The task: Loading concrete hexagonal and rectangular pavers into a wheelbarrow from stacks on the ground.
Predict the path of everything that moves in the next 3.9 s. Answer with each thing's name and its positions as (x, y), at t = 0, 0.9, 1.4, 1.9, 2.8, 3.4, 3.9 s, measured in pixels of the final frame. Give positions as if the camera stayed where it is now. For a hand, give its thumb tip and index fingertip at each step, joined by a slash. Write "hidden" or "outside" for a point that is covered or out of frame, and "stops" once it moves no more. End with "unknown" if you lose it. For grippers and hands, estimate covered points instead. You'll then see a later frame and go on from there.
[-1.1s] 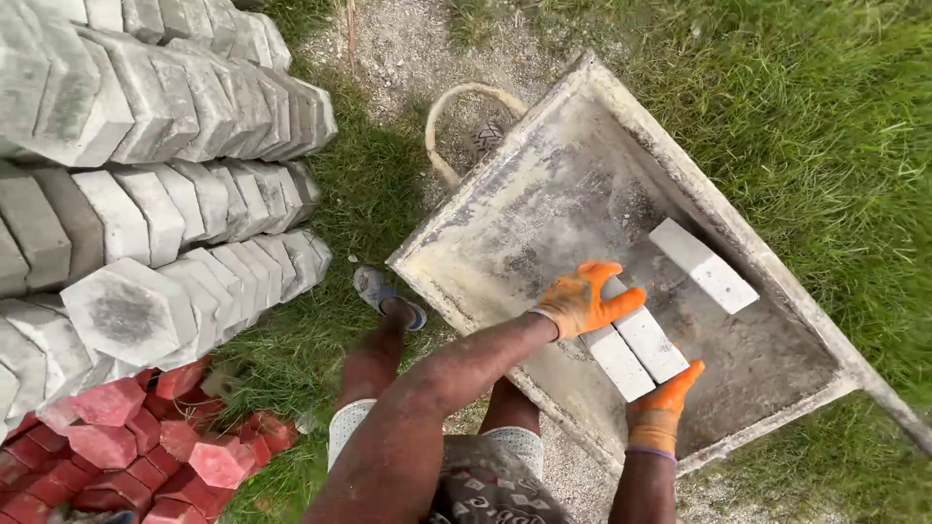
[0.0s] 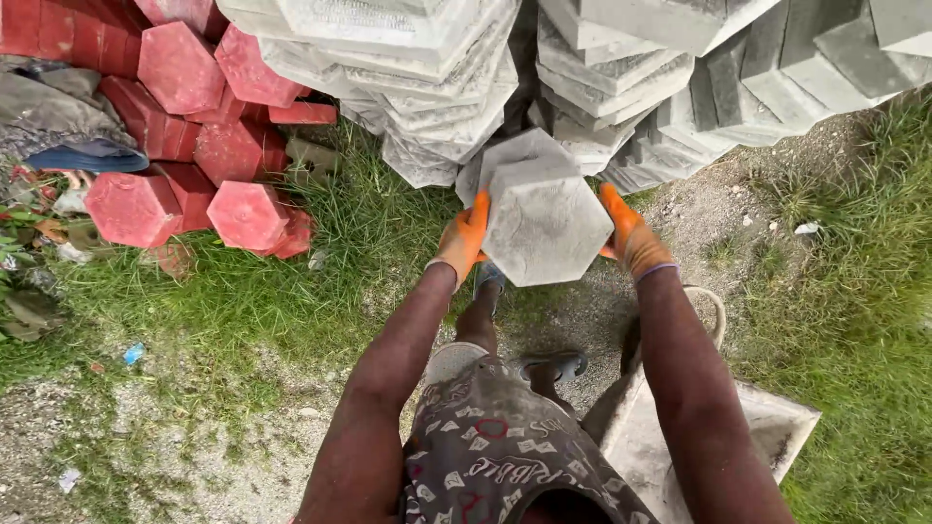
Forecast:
pair of gray hexagonal concrete pavers: (543, 223) (547, 145) (541, 143) (536, 146) (592, 179) stops
left hand: (484, 199)/(483, 215) (505, 154)/(478, 142) (510, 162)/(488, 142) (505, 158)/(486, 152) (511, 182)/(496, 174) (626, 321)/(608, 289) (575, 349)/(553, 331)
right hand: (607, 187)/(582, 205) (593, 156)/(604, 144) (602, 146)/(596, 134) (584, 138)/(596, 126) (650, 422)/(650, 425) (653, 461)/(646, 456) (665, 463)/(662, 458)

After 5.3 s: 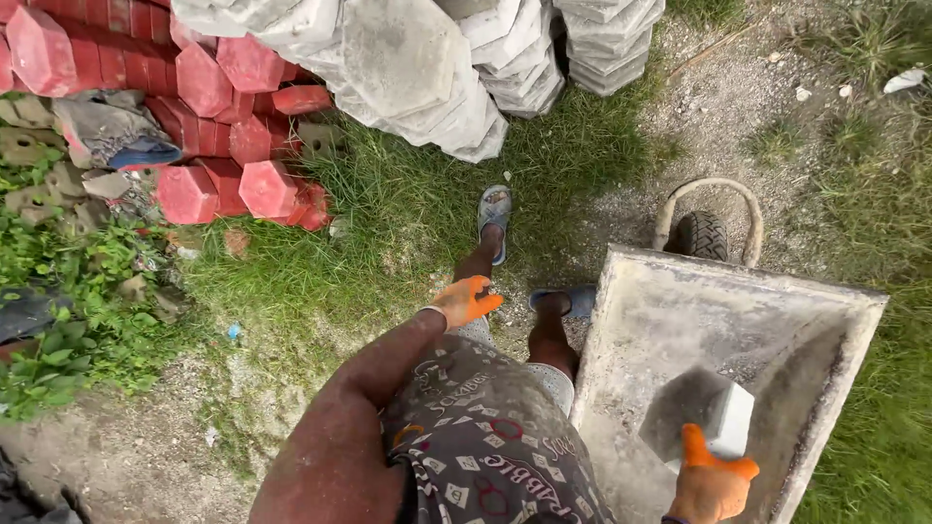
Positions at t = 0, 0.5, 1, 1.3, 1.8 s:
gray hexagonal concrete paver: (699, 416) (467, 245) (336, 59) (343, 54) (330, 46)
left hand: (496, 302)/(488, 282) (407, 220)/(421, 220) (279, 62)/(264, 53) (300, 68)/(296, 70) (299, 62)/(301, 70)
right hand: (684, 428)/(723, 463) (477, 255)/(490, 245) (355, 49)/(385, 46) (360, 51)/(395, 36) (410, 104)/(436, 88)

